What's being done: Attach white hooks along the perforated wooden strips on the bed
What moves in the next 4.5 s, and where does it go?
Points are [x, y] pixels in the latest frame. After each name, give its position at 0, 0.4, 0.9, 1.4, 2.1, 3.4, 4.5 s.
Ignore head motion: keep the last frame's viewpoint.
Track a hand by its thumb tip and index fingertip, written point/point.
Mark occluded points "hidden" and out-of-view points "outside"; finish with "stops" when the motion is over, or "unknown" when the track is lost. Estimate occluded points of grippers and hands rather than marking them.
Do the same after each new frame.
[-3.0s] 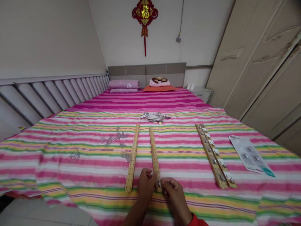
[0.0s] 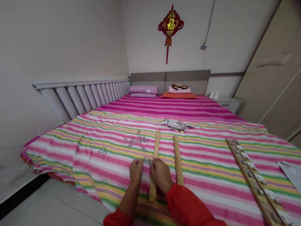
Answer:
clear adhesive hook: [149, 163] [157, 160] [173, 165] [176, 171] [181, 175] [180, 177] [181, 179]
left hand: [141, 160]/[142, 163] [142, 158]/[142, 160] [150, 159]/[151, 156] [175, 169]/[176, 170] [178, 173]/[178, 175] [177, 173]/[178, 172] [150, 159]/[147, 158]
right hand: [155, 164]/[153, 166] [162, 158]/[163, 164] [180, 163]/[182, 168] [182, 167]/[184, 173] [184, 170]/[184, 172] [181, 169]/[183, 172] unknown

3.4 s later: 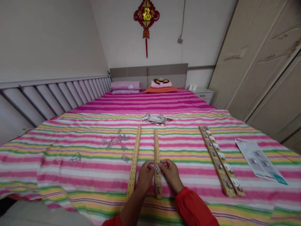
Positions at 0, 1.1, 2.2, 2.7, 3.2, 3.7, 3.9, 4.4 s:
clear adhesive hook: [125, 158] [125, 160] [140, 160] [151, 159] [157, 157] stops
left hand: [154, 166]/[155, 165] [128, 158]/[126, 157] [135, 161]/[133, 162] [150, 155]/[149, 153] [156, 155]/[154, 154] stops

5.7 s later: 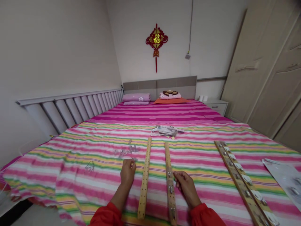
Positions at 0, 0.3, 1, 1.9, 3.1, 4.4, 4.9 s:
clear adhesive hook: [134, 160] [139, 164] [165, 182] [176, 191] [169, 162] stops
right hand: [174, 171]/[175, 177] [175, 172]/[175, 177] [168, 177]/[168, 185] [177, 187]/[179, 190] [171, 159]/[172, 161] [171, 160]/[170, 159] [173, 159]/[173, 159]

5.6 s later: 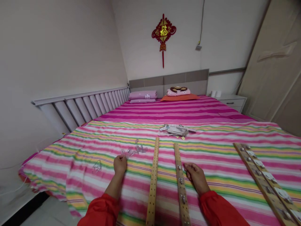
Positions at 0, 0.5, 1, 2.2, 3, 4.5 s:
clear adhesive hook: [125, 156] [136, 167] [167, 190] [197, 214] [194, 213] [191, 201]
left hand: [125, 155]/[125, 158] [134, 167]/[134, 164] [167, 188]/[164, 188] [190, 212]/[183, 206] [185, 208]/[179, 201] [187, 200]/[189, 200]
right hand: [184, 163]/[185, 167] [185, 163]/[187, 168] [185, 181]/[182, 186] [201, 202]/[196, 201] [199, 212]/[193, 202] [197, 212]/[196, 209]

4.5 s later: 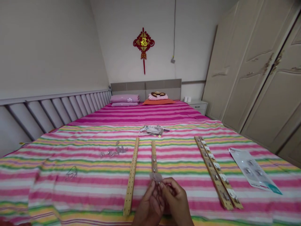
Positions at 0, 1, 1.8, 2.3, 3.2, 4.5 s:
clear adhesive hook: [156, 178] [155, 159] [154, 150] [154, 151] hidden hidden
left hand: [156, 182]/[158, 181] [155, 158]/[154, 159] [152, 150]/[152, 150] [152, 151]/[151, 151] [139, 149]/[139, 147] [125, 156]/[123, 156]
right hand: [160, 184]/[161, 185] [158, 157]/[158, 159] [156, 149]/[155, 149] [156, 149]/[155, 150] [158, 149]/[158, 149] [159, 150]/[160, 154]

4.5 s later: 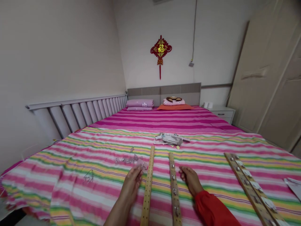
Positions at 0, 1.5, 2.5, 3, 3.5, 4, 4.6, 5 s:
perforated wooden strip: [174, 186] [174, 186] [174, 186] [174, 186] [174, 186] [174, 186] [172, 187] [184, 188]
clear adhesive hook: [142, 166] [173, 155] [173, 156] [173, 156] [175, 158] stops
left hand: [141, 167]/[140, 167] [171, 155]/[169, 154] [170, 157]/[170, 155] [172, 158]/[172, 154] [167, 161]/[166, 157] [164, 190]/[164, 184] stops
right hand: [180, 166]/[180, 170] [175, 154]/[177, 157] [174, 156]/[173, 156] [174, 156]/[171, 154] [181, 161]/[180, 163] outside outside outside

